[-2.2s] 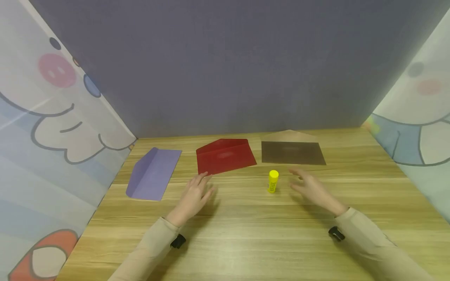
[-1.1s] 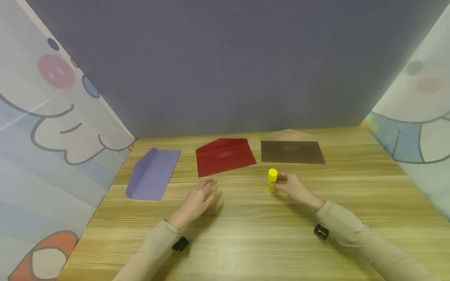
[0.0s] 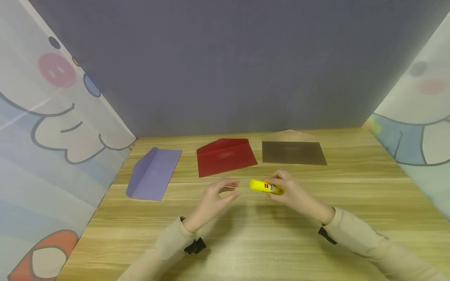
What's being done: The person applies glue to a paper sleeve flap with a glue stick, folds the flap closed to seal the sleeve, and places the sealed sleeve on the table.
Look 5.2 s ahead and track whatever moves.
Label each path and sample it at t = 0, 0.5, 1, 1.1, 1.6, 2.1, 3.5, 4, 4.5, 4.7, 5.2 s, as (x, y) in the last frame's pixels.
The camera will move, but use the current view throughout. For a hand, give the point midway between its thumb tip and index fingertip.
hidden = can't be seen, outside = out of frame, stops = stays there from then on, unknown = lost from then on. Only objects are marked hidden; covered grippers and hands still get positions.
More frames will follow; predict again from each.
yellow glue stick: (270, 188) (265, 193) (264, 195) (266, 192) (278, 188) (284, 186) (285, 185) (284, 186) (280, 184) (278, 183) (272, 185)
yellow glue stick cap: (255, 185) (251, 193) (251, 195) (248, 192) (225, 187) (208, 187) (188, 197) stops
left hand: (240, 191) (253, 197) (252, 199) (249, 197) (226, 191) (207, 190) (184, 201) (191, 200) (212, 192) (222, 193) (248, 198)
right hand: (267, 192) (264, 196) (264, 199) (268, 197) (280, 193) (285, 191) (285, 190) (284, 190) (282, 185) (281, 185) (274, 184)

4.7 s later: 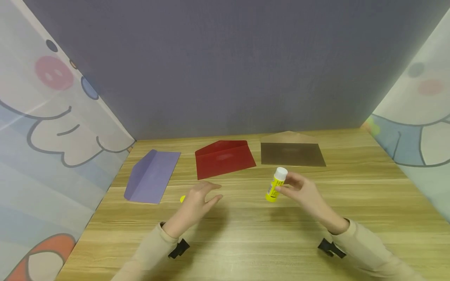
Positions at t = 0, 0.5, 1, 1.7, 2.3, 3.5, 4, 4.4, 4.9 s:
yellow glue stick: (276, 185) (270, 187) (265, 186) (263, 185) (262, 184) (263, 185) stops
left hand: (220, 195) (246, 200) (255, 200) stops
right hand: (279, 186) (272, 186) (268, 186) (265, 185) (264, 185) (265, 185) (264, 187) stops

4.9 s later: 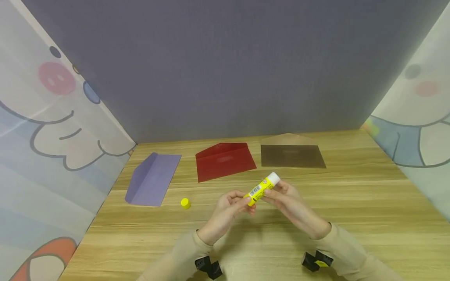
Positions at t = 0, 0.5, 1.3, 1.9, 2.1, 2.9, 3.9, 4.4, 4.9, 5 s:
yellow glue stick: (262, 189) (262, 187) (264, 187) (265, 187) (264, 188) (265, 189) (266, 188) (275, 185) (293, 180) (295, 180)
left hand: (252, 203) (253, 203) (252, 202) (250, 198) (252, 199) (253, 201) (255, 204) (264, 204) (268, 190) (270, 186)
right hand: (264, 190) (264, 188) (265, 187) (266, 188) (266, 188) (266, 189) (267, 188) (278, 185) (296, 179) (298, 179)

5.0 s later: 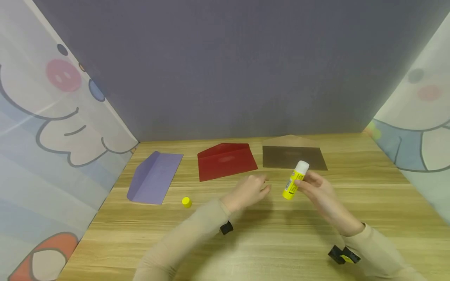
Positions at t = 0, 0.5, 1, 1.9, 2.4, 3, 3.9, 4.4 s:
yellow glue stick: (295, 180) (305, 177) (308, 178) (307, 179) (308, 178) (307, 178) (304, 181) (299, 183)
brown paper envelope: (294, 155) (294, 155) (293, 155) (294, 164) (292, 175) (290, 192) (275, 201) (264, 203)
left hand: (270, 186) (273, 172) (279, 169) (279, 187) (276, 203) (270, 223) (253, 237) (242, 241)
right hand: (298, 179) (307, 178) (311, 179) (308, 179) (310, 178) (311, 178) (307, 179) (302, 182)

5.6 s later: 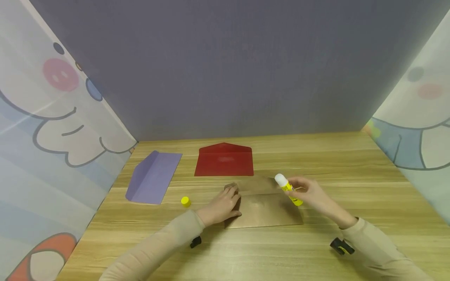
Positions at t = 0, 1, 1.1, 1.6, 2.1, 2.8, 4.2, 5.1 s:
yellow glue stick: (289, 190) (276, 187) (275, 185) (273, 181) (268, 180) (259, 188) (253, 192) (268, 190)
right hand: (288, 191) (277, 192) (276, 189) (273, 183) (269, 182) (257, 192) (251, 196) (267, 197)

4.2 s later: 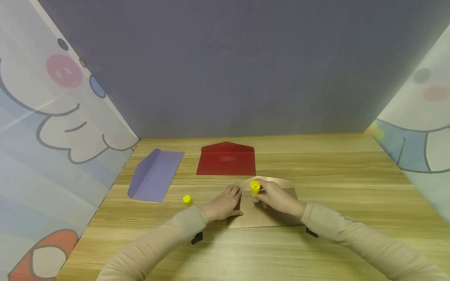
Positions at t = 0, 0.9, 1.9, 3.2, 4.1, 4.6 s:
yellow glue stick: (255, 192) (271, 191) (263, 192) (270, 192) (278, 196) (279, 198)
right hand: (253, 196) (269, 197) (261, 198) (268, 198) (283, 200) (287, 198)

